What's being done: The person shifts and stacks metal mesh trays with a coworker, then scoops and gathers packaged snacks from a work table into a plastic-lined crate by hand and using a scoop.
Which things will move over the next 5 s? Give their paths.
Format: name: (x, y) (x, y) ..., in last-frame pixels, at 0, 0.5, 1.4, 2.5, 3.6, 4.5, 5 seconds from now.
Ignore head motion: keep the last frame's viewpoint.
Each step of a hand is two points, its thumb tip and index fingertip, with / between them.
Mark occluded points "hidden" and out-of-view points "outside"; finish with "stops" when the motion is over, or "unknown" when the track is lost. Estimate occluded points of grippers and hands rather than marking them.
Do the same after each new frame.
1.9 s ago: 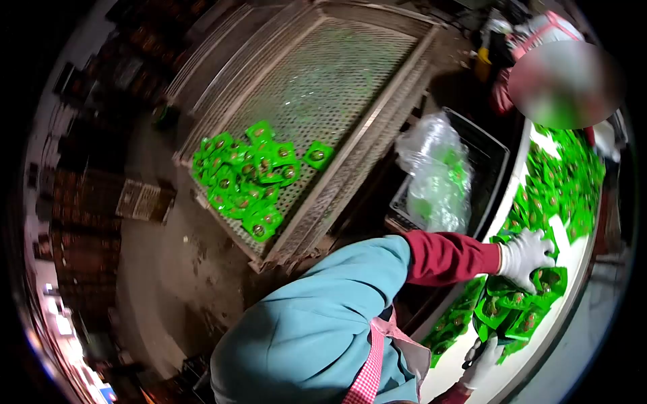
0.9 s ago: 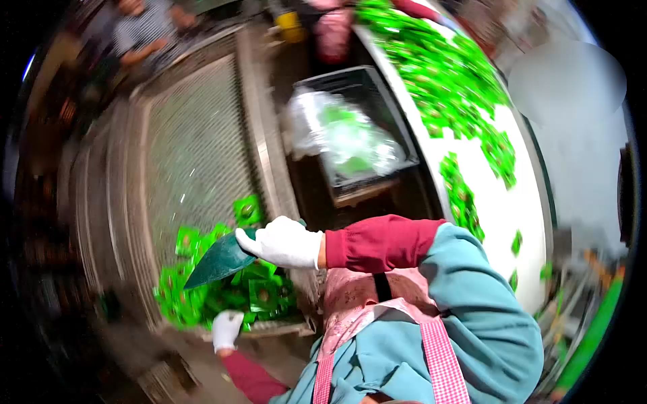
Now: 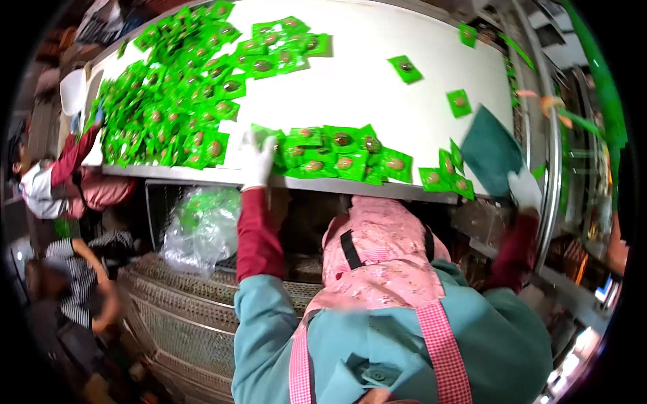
dark green plastic scoop: (491, 151) (341, 103) (208, 12) (268, 74) (247, 137) (258, 402) (219, 385)
bunch of green snack packets: hidden hidden hidden (233, 80) (189, 136) (271, 401) hidden
left hand: (272, 139)/(254, 129) (210, 138)/(189, 137) (153, 101)/(146, 103) (212, 83)/(203, 80) (146, 127)/(145, 119) outside (290, 402)/outside
right hand: (512, 172)/(519, 166) (378, 126)/(390, 123) (230, 19)/(233, 14) (274, 73)/(283, 81) (237, 126)/(242, 127) (268, 403)/(269, 403) (236, 368)/(223, 360)

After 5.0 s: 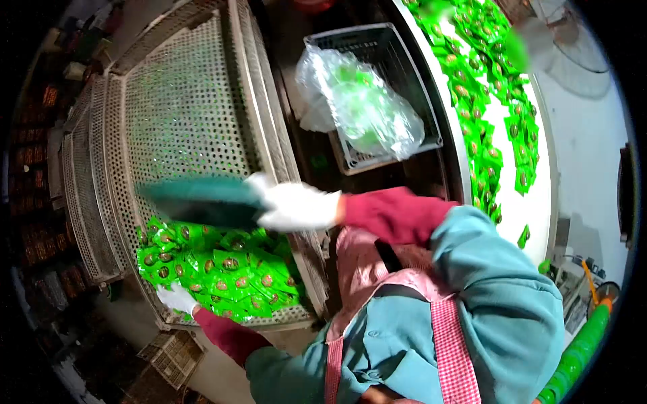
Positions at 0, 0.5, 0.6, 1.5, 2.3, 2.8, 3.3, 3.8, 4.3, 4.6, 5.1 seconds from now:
dark green plastic scoop: (202, 201) (539, 159) (542, 192) (534, 104) (502, 141) (525, 144) (537, 150) (522, 153) (496, 142) (500, 140) (547, 226)
single green snack packet: hidden hidden hidden hidden hidden (317, 151) (331, 172) (345, 192) (357, 212) (398, 231) (456, 109)
left hand: (170, 285)/(157, 285) (269, 114)/(264, 95) (311, 101)/(310, 83) (445, 42)/(437, 23) (392, 112)/(389, 100) (324, 177)/(316, 175) (338, 170)/(335, 165) (337, 178)/(333, 176) (360, 210)/(358, 210) (403, 232)/(401, 228) (477, 110)/(470, 103)
right hand: (268, 216)/(263, 189) (527, 184)/(521, 191) (526, 213)/(521, 218) (531, 128)/(533, 129) (500, 168)/(515, 160) (489, 171)/(500, 165) (519, 189)/(527, 184) (505, 181)/(508, 178) (499, 179)/(516, 173) (501, 180)/(514, 172) (548, 256)/(542, 263)

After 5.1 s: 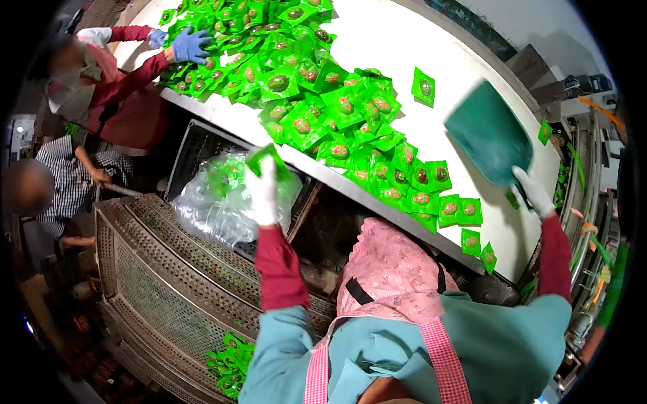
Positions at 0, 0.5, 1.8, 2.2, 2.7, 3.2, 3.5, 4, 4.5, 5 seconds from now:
dark green plastic scoop: (488, 133) (415, 151) (389, 149) (335, 289) (236, 398) outside outside (491, 102) (557, 238) (558, 298)
bunch of green snack packets: hidden (365, 138) (356, 111) (250, 269) (226, 393) (273, 395) hidden hidden hidden hidden
left hand: (267, 157)/(263, 151) (313, 96)/(290, 75) (347, 83)/(328, 60) (198, 304)/(153, 270) outside (285, 400)/(271, 403) (317, 396)/(300, 394) (251, 349)/(233, 335) (445, 229)/(442, 198) (484, 247)/(486, 222)
right hand: (515, 168)/(514, 181) (432, 164)/(430, 174) (400, 154)/(397, 159) (349, 291)/(350, 280) (242, 401)/(245, 395) outside (226, 401)/(206, 403) (506, 162)/(499, 165) (545, 268)/(555, 267) (542, 315)/(553, 319)

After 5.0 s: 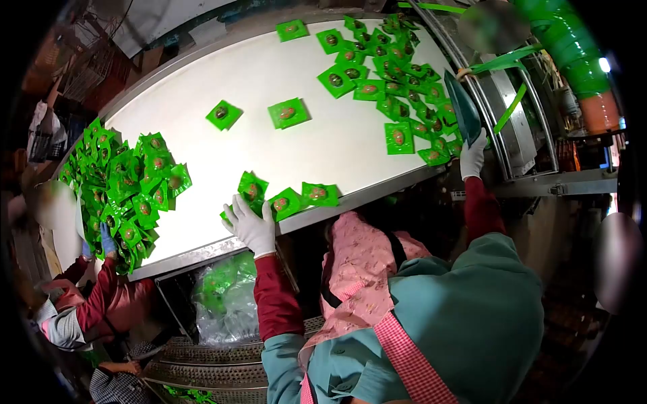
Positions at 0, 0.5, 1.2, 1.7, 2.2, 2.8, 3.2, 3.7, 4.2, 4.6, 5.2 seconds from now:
dark green plastic scoop: (462, 106) (470, 103) (378, 115) (469, 43) (387, 22) (362, 150) (455, 98) (392, 133) (397, 134) (418, 144) (443, 356)
bunch of green snack packets: hidden hidden hidden hidden hidden hidden (362, 147) (357, 136) (369, 136) (383, 138) (396, 387)
left hand: (266, 203)/(237, 195) (316, 182)/(287, 174) (362, 156)/(342, 148) (355, 160)/(337, 155) (355, 161)/(336, 155) (354, 167)/(330, 163) (299, 154)/(276, 155) (331, 122)/(303, 126) (355, 120)/(326, 117) (377, 131)/(338, 133) outside
right hand: (467, 139)/(484, 127) (470, 129)/(487, 122) (406, 144)/(415, 113) (473, 65)/(478, 63) (409, 45)/(416, 55) (402, 129)/(394, 114) (484, 103)/(485, 107) (402, 132)/(403, 137) (410, 135)/(404, 138) (424, 140)/(425, 144) (444, 359)/(439, 357)

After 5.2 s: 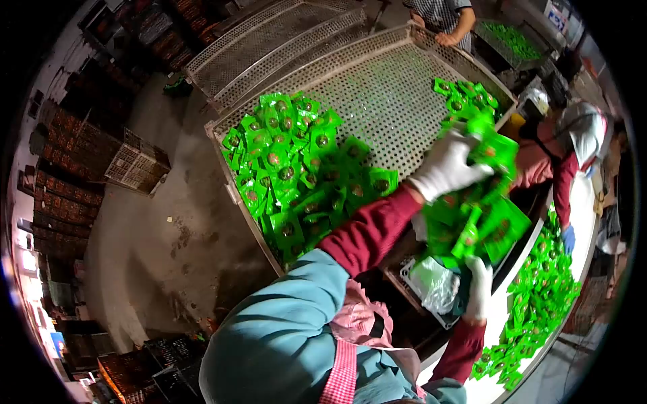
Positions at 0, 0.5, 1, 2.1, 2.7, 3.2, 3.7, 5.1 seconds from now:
dark green plastic scoop: (460, 252) (333, 102) (336, 91) (506, 394) (515, 348) outside (482, 352) (414, 235)
bunch of green snack packets: (473, 192) (309, 112) hidden hidden hidden hidden hidden hidden
bunch of green snack packets: hidden hidden hidden hidden hidden (482, 351) (493, 341) (407, 192)
left hand: (488, 170)/(487, 144) (293, 97)/(280, 95) (297, 98)/(289, 92) (510, 305)/(520, 296) (509, 307)/(523, 296) (518, 309)/(528, 295) (511, 332)/(521, 322) (406, 164)/(405, 138)
right hand: (473, 255)/(469, 252) (338, 120)/(340, 119) (352, 114)/(362, 101) (491, 400)/outside (495, 366)/(509, 369) outside (480, 361)/(475, 359) (431, 246)/(422, 243)

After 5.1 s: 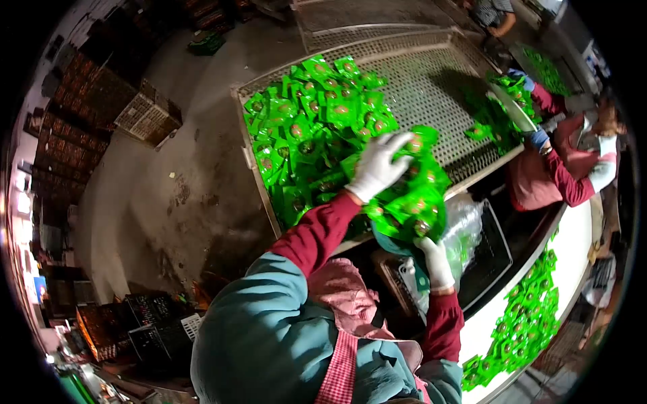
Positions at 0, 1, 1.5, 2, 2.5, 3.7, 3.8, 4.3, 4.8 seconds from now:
dark green plastic scoop: (406, 224) (387, 162) (487, 346) (475, 402) (489, 372) outside outside (461, 364) (447, 366)
bunch of green snack packets: hidden hidden hidden hidden hidden (460, 359) (460, 359) (471, 352) (459, 355)
left hand: (409, 159)/(411, 135) (275, 108)/(270, 105) (352, 102)/(353, 87) (500, 308)/(513, 300) (503, 317)/(515, 309) (497, 328)/(510, 321) (497, 328)/(509, 320) (494, 343)/(504, 333) (476, 357)/(487, 349)
right hand: (420, 237)/(413, 234) (400, 210)/(420, 185) (457, 361)/(453, 358) (457, 403)/outside (467, 384)/(475, 392) outside outside (458, 374)/(456, 372) (444, 368)/(442, 364)

